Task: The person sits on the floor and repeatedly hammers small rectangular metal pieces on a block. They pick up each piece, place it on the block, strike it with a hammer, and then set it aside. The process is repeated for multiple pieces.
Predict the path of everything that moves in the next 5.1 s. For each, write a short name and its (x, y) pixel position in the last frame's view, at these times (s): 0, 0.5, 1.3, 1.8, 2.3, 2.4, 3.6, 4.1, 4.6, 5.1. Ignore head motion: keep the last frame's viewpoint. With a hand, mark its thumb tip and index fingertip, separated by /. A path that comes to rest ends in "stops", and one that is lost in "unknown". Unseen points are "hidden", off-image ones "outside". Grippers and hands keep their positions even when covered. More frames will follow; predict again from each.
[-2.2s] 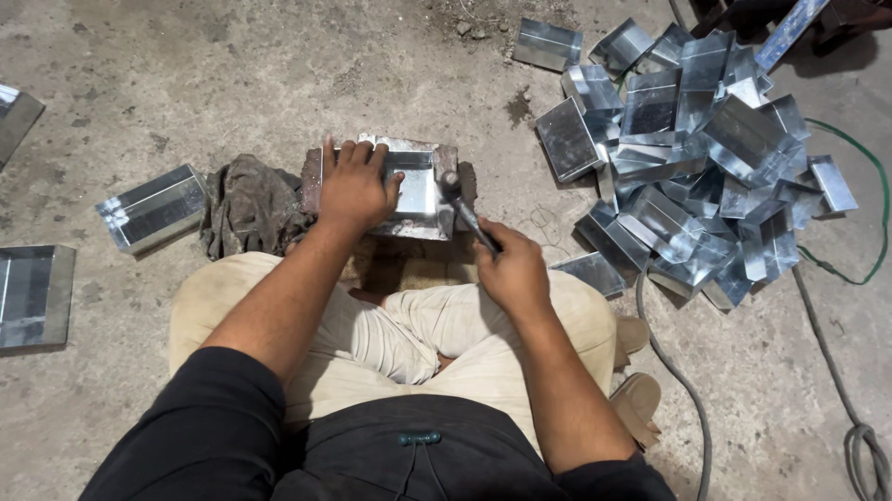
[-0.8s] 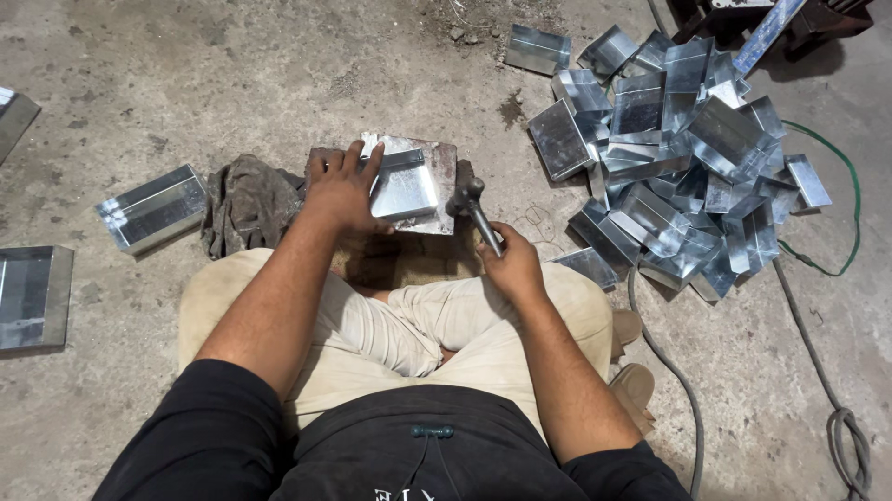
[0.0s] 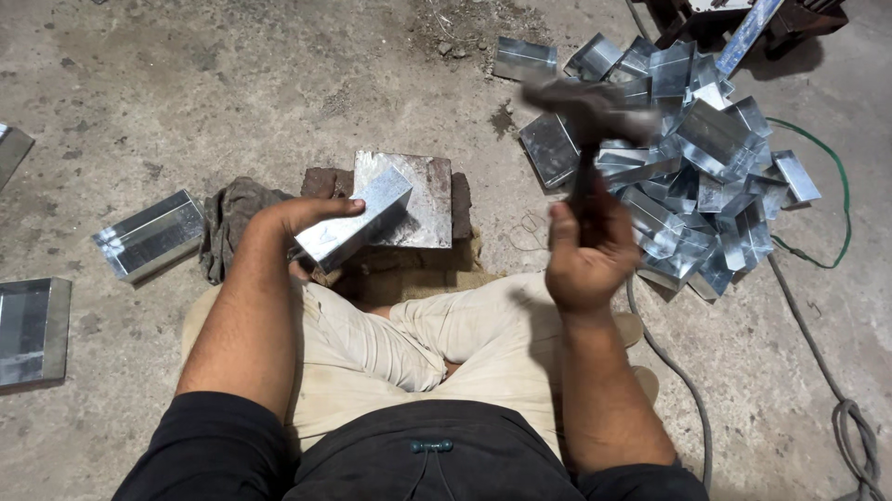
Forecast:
rectangular sheet metal tray: (355, 220) (360, 219) (394, 176) (394, 174) (374, 201) (374, 201) (418, 200) (419, 201) (409, 201) (402, 209)
ball-peen hammer: (587, 167) (472, 222) (478, 206) (499, 204) (484, 214) (467, 230) (578, 135) (431, 148) (469, 182) (501, 263)
left hand: (366, 208)/(324, 178) (367, 225)/(329, 179) (403, 221)/(365, 142) (400, 221)/(363, 140) (373, 243)/(364, 164) (373, 244)/(364, 164) (388, 209)/(376, 175) (392, 209)/(378, 174) (381, 202)/(368, 170) (375, 199)/(361, 166)
right hand: (557, 208)/(573, 192) (471, 246)/(480, 217) (490, 229)/(496, 200) (494, 233)/(504, 201) (480, 241)/(488, 216) (468, 247)/(473, 222) (562, 176)/(578, 151) (443, 187)/(443, 147) (467, 212)/(483, 171) (485, 261)/(491, 256)

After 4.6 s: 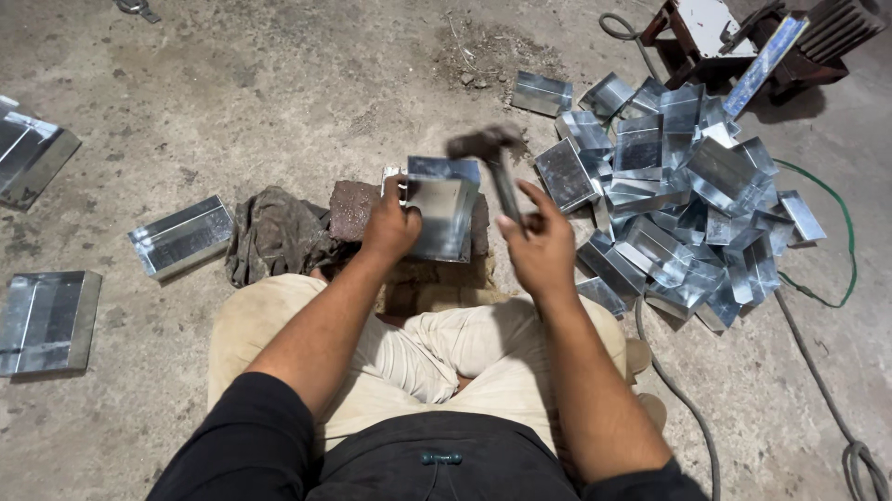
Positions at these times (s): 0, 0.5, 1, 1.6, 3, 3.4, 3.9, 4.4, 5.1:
rectangular sheet metal tray: (440, 209) (434, 215) (429, 216) (381, 242) (394, 177) (385, 176) (376, 175) (379, 179) (407, 207)
ball-peen hammer: (505, 192) (523, 273) (516, 277) (486, 236) (492, 248) (440, 246) (461, 242) (465, 243) (499, 263)
left hand: (414, 208)/(404, 177) (410, 205)/(399, 173) (405, 206)/(398, 178) (369, 226)/(364, 219) (380, 185)/(356, 166) (368, 184)/(347, 168) (366, 185)/(346, 172) (364, 190)/(341, 175) (372, 217)/(366, 175)
right hand: (501, 220)/(518, 182) (509, 270)/(514, 266) (500, 273)/(507, 266) (483, 251)/(490, 223) (489, 266)/(497, 240) (454, 266)/(448, 238) (469, 265)/(473, 239) (469, 266)/(475, 242) (492, 262)/(499, 250)

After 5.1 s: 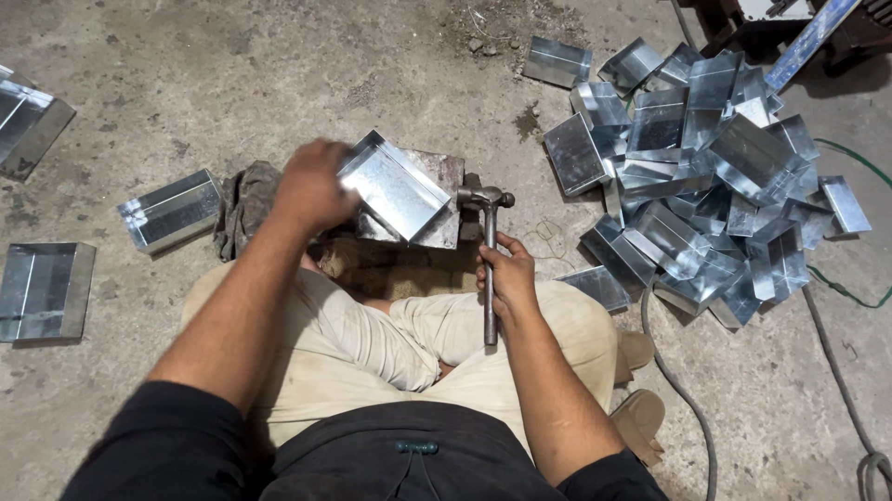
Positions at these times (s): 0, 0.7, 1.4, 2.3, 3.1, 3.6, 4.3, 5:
rectangular sheet metal tray: (392, 188) (380, 211) (378, 190) (382, 193) (377, 193) (379, 195) (382, 194) (371, 204)
ball-peen hammer: (491, 248) (537, 202) (503, 220) (490, 229) (486, 226) (457, 193) (506, 248) (503, 249)
left hand: (354, 199)/(349, 154) (398, 209)/(383, 168) (386, 210)/(366, 129) (399, 227)/(392, 145) (414, 191)/(370, 146) (402, 212)/(378, 156) (404, 212)/(388, 160) (415, 191)/(399, 145)
right hand: (483, 247)/(491, 234) (526, 232)/(541, 214) (500, 242)/(511, 219) (488, 251)/(497, 228) (490, 250)/(497, 230) (460, 212)/(461, 193) (499, 247)/(509, 238) (495, 247)/(505, 238)

